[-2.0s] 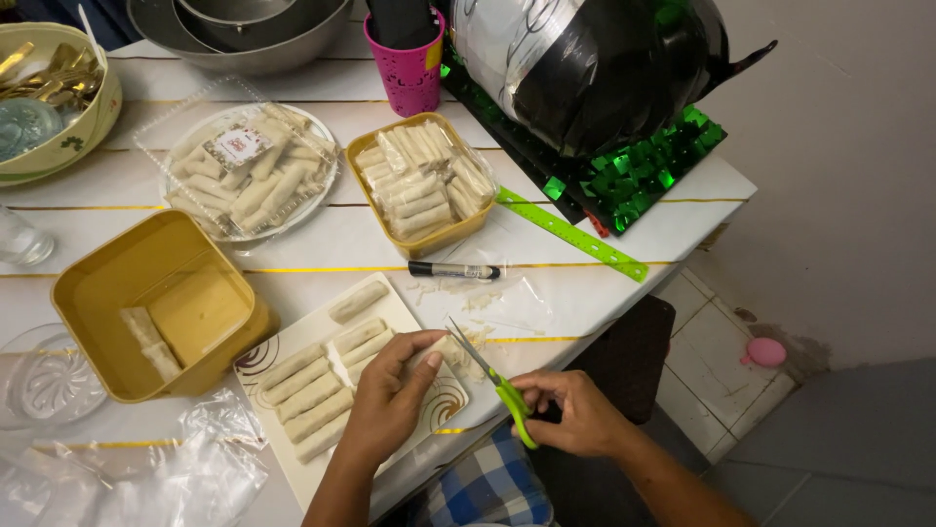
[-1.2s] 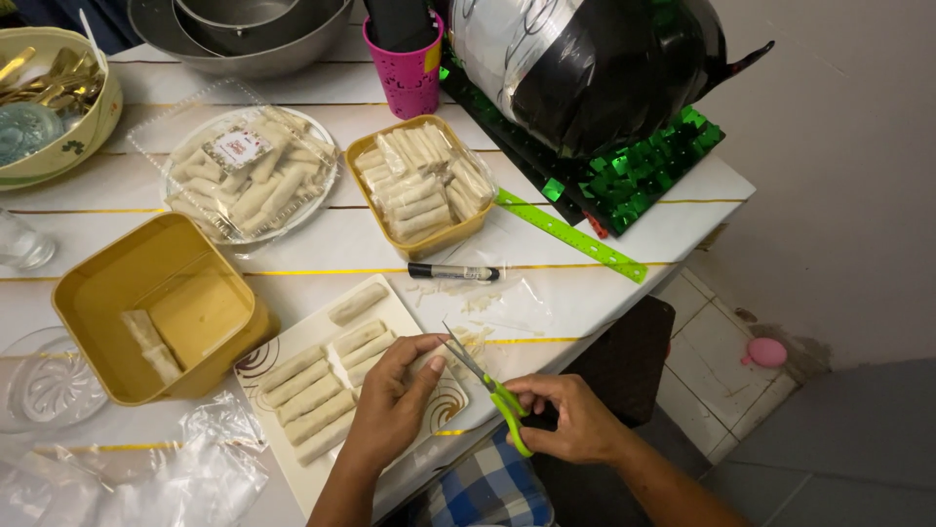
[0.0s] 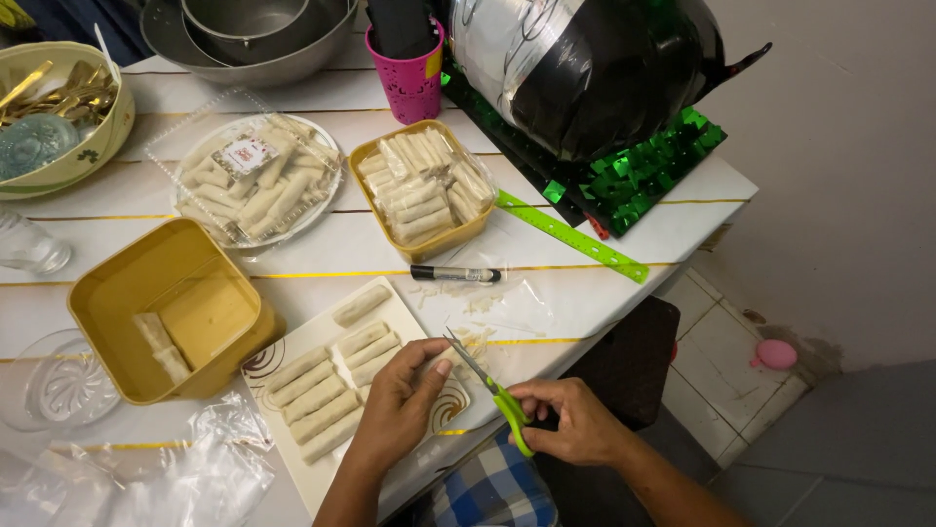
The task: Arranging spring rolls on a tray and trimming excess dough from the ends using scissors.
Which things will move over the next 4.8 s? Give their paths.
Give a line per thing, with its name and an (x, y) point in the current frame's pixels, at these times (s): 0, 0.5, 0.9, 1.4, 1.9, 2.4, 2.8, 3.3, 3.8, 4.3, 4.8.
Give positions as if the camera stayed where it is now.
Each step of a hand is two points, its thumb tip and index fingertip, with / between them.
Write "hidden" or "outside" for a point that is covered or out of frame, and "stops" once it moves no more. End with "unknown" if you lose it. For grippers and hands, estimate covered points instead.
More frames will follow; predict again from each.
green-handled scissors: (496, 389) (507, 379) (500, 387) (494, 389) (493, 327) stops
pale uncooked spring roll: (433, 365) (438, 361) (432, 362) (423, 369) (376, 378) (394, 386) (389, 403) (384, 411) (378, 408) (379, 412) (381, 372)
left hand: (444, 363)/(453, 348) (440, 362)/(451, 345) (438, 361)/(449, 345) (434, 366)/(452, 353) (372, 384)/(384, 365) (384, 391)/(399, 373) (392, 401)/(394, 382) (394, 419)/(389, 396) (379, 412)/(382, 396) (387, 411)/(387, 399) (379, 387)/(379, 371)
right hand: (513, 437)/(500, 399) (526, 421)/(511, 390) (520, 439)/(507, 396) (524, 433)/(505, 388) (533, 354)/(542, 339) (440, 412)/(425, 347) (394, 409)/(385, 388) (396, 416)/(388, 387) (402, 423)/(387, 375) (392, 419)/(382, 395) (397, 378)/(390, 356)

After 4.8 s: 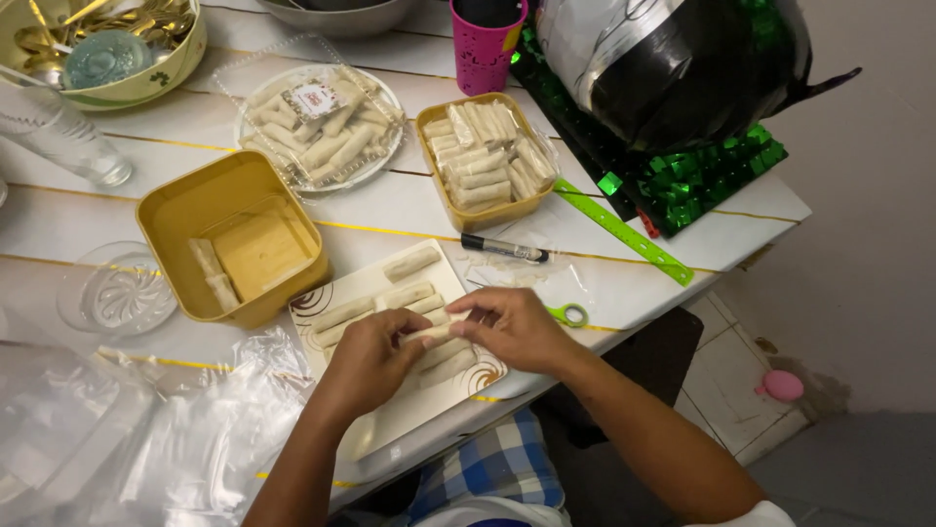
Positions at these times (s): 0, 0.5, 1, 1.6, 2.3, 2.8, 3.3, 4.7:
pale uncooked spring roll: (434, 328) (397, 308) (436, 344) (424, 344) (391, 328) (377, 350) (370, 362) (440, 353)
left hand: (430, 342)/(431, 327) (390, 317)/(390, 305) (433, 345)/(435, 337) (430, 357)/(429, 355) (404, 332)/(410, 327) (381, 345)/(393, 339) (365, 364)/(370, 347) (431, 369)/(434, 353)
right hand: (452, 334)/(447, 313) (484, 319)/(479, 301) (485, 325)/(480, 307) (477, 339)/(468, 330) (477, 342)/(468, 331) (479, 341)/(461, 339) (466, 372)/(452, 339) (472, 379)/(469, 330)

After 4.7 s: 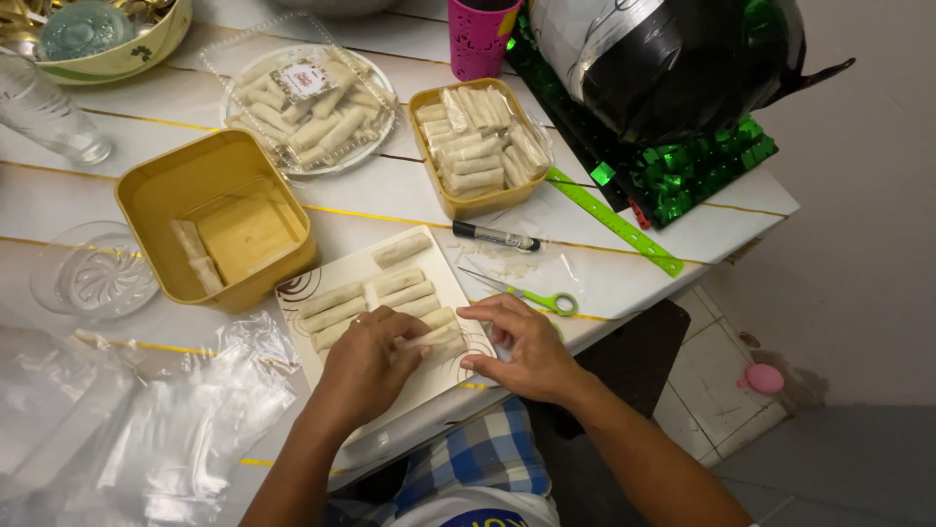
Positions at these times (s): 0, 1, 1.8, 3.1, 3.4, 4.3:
pale uncooked spring roll: (430, 338) (417, 322) (409, 327) (413, 341) (414, 344) (429, 344)
left hand: (421, 353)/(424, 338) (415, 327)/(414, 316) (411, 327)/(396, 328) (422, 343)/(410, 332) (422, 348)/(407, 336) (429, 353)/(420, 342)
right hand: (462, 363)/(460, 314) (457, 362)/(455, 315) (456, 371)/(450, 328) (445, 361)/(443, 330) (447, 353)/(440, 334) (444, 355)/(433, 333)

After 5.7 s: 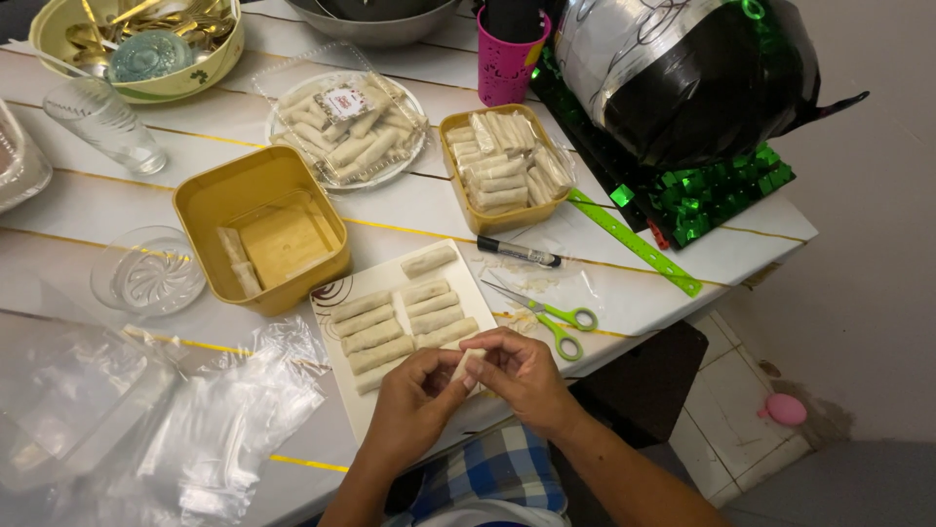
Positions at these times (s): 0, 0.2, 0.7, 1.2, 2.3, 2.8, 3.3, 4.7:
green-handled scissors: (541, 310) (541, 310) (541, 310) (541, 310) (541, 310) (541, 310) (547, 311) (557, 357)
pale uncooked spring roll: (467, 367) (466, 367) (449, 367) (453, 357) (460, 370) (449, 367) (449, 361) (458, 342)
left hand: (473, 374)/(476, 364) (471, 374)/(474, 363) (460, 370)/(464, 357) (456, 364)/(456, 356) (469, 374)/(472, 357) (461, 369)/(462, 358) (461, 364)/(462, 353) (465, 345)/(472, 342)
right hand: (466, 363)/(461, 348) (468, 366)/(461, 345) (468, 364)/(465, 350) (480, 371)/(479, 340) (492, 385)/(484, 356) (563, 359)/(564, 331) (574, 341)/(574, 318) (564, 412)/(552, 365)

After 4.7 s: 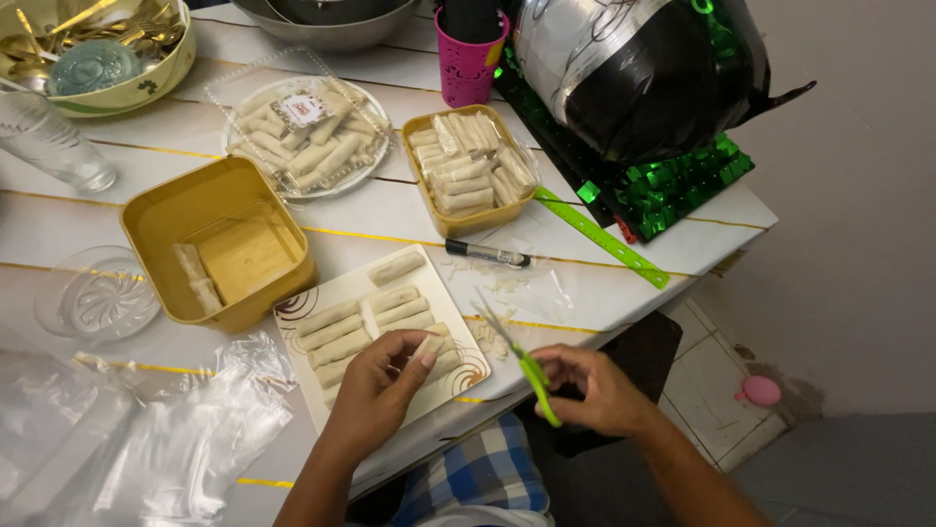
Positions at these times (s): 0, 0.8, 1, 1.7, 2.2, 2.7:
green-handled scissors: (524, 359) (496, 398) stops
left hand: (430, 352)/(438, 348) (456, 359)/(455, 338) (455, 359)/(454, 341) (455, 361)/(454, 346) (456, 364)/(457, 348) (456, 364)/(461, 349)
right hand: (535, 413)/(522, 367) (503, 458)/(494, 417) (502, 460)/(494, 416) (495, 459)/(483, 418) stops

